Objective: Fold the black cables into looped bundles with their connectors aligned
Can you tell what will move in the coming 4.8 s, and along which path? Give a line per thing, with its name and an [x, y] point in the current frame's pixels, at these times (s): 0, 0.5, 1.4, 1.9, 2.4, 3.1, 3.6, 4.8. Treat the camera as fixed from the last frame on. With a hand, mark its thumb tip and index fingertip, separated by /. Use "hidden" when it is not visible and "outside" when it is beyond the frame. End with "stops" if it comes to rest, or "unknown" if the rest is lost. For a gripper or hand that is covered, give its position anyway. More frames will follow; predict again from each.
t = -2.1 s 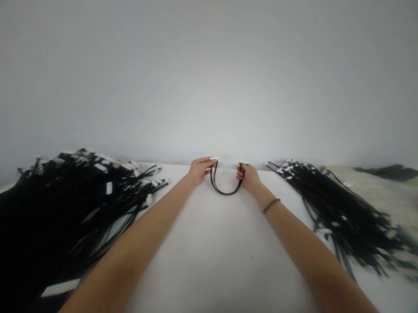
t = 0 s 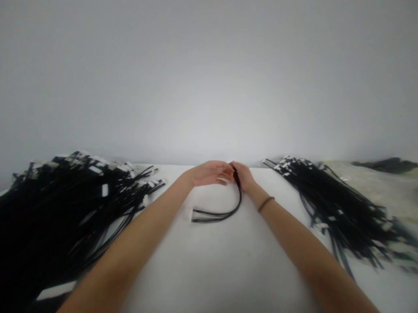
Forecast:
black multi-wire cable with white connectors: [231, 212] [226, 223] [221, 225] [221, 226] [219, 227] stops
left hand: [223, 172]/[230, 173] [221, 165]/[221, 168] [222, 169]/[223, 171] [221, 169]/[222, 170] [220, 167]/[221, 169] [219, 168]/[220, 168] [219, 169]/[218, 167] [220, 172]/[215, 168]
right hand: [232, 163]/[230, 167] [228, 166]/[224, 169] [227, 171]/[226, 173] [227, 171]/[226, 173] [226, 172]/[223, 173] [226, 174]/[225, 174] stops

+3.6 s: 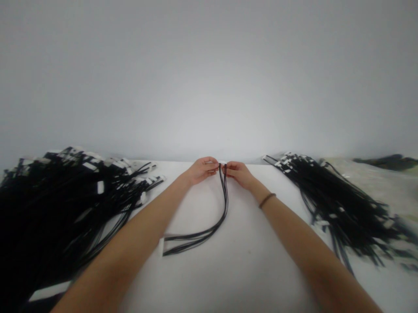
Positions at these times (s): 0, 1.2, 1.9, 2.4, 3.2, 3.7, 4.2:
black multi-wire cable with white connectors: [216, 226] [216, 225] [217, 223] [218, 222] [227, 212] [218, 219] [218, 219]

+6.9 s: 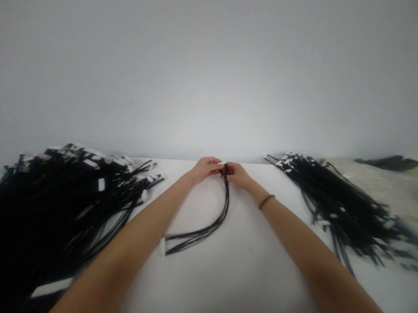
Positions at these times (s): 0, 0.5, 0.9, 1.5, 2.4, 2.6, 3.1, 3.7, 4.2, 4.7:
black multi-wire cable with white connectors: [219, 222] [225, 210] [250, 190] [248, 162] [243, 158] [245, 158] [246, 160] [236, 184] [233, 194] [222, 203]
left hand: [223, 166]/[222, 164] [222, 161]/[222, 164] [221, 159]/[218, 161] [215, 159]/[211, 160] [211, 155]/[207, 156] [212, 155]/[208, 156] [214, 157]/[209, 154] [216, 157]/[216, 154] [221, 163]/[220, 161] [223, 162]/[223, 163]
right hand: [222, 178]/[221, 172] [221, 173]/[220, 170] [235, 157]/[226, 161] [273, 148]/[263, 152] [277, 151]/[276, 154] [280, 151]/[275, 154] [271, 157]/[264, 152] [250, 155]/[234, 161] [241, 157]/[226, 169] [224, 168]/[219, 187]

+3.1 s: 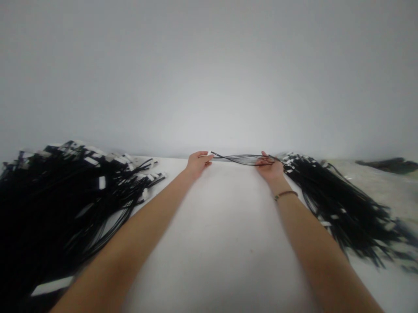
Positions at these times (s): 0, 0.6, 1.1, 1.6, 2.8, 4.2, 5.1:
black multi-wire cable with white connectors: [247, 160] [237, 184] [234, 194] [223, 203] [222, 203] stops
left hand: [215, 156]/[210, 153] [218, 156]/[218, 153] [222, 162]/[222, 161] [224, 161]/[225, 162] [225, 169]/[226, 162] stops
right hand: [273, 157]/[265, 152] [251, 155]/[236, 161] [243, 157]/[227, 168] [225, 167]/[220, 186] [224, 173]/[220, 186] stops

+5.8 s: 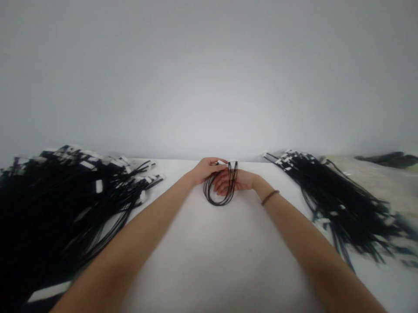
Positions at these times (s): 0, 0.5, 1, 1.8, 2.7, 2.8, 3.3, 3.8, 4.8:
right hand: [220, 178]/[215, 184] [218, 179]/[214, 184] [228, 170]/[221, 167] [224, 165]/[224, 165] stops

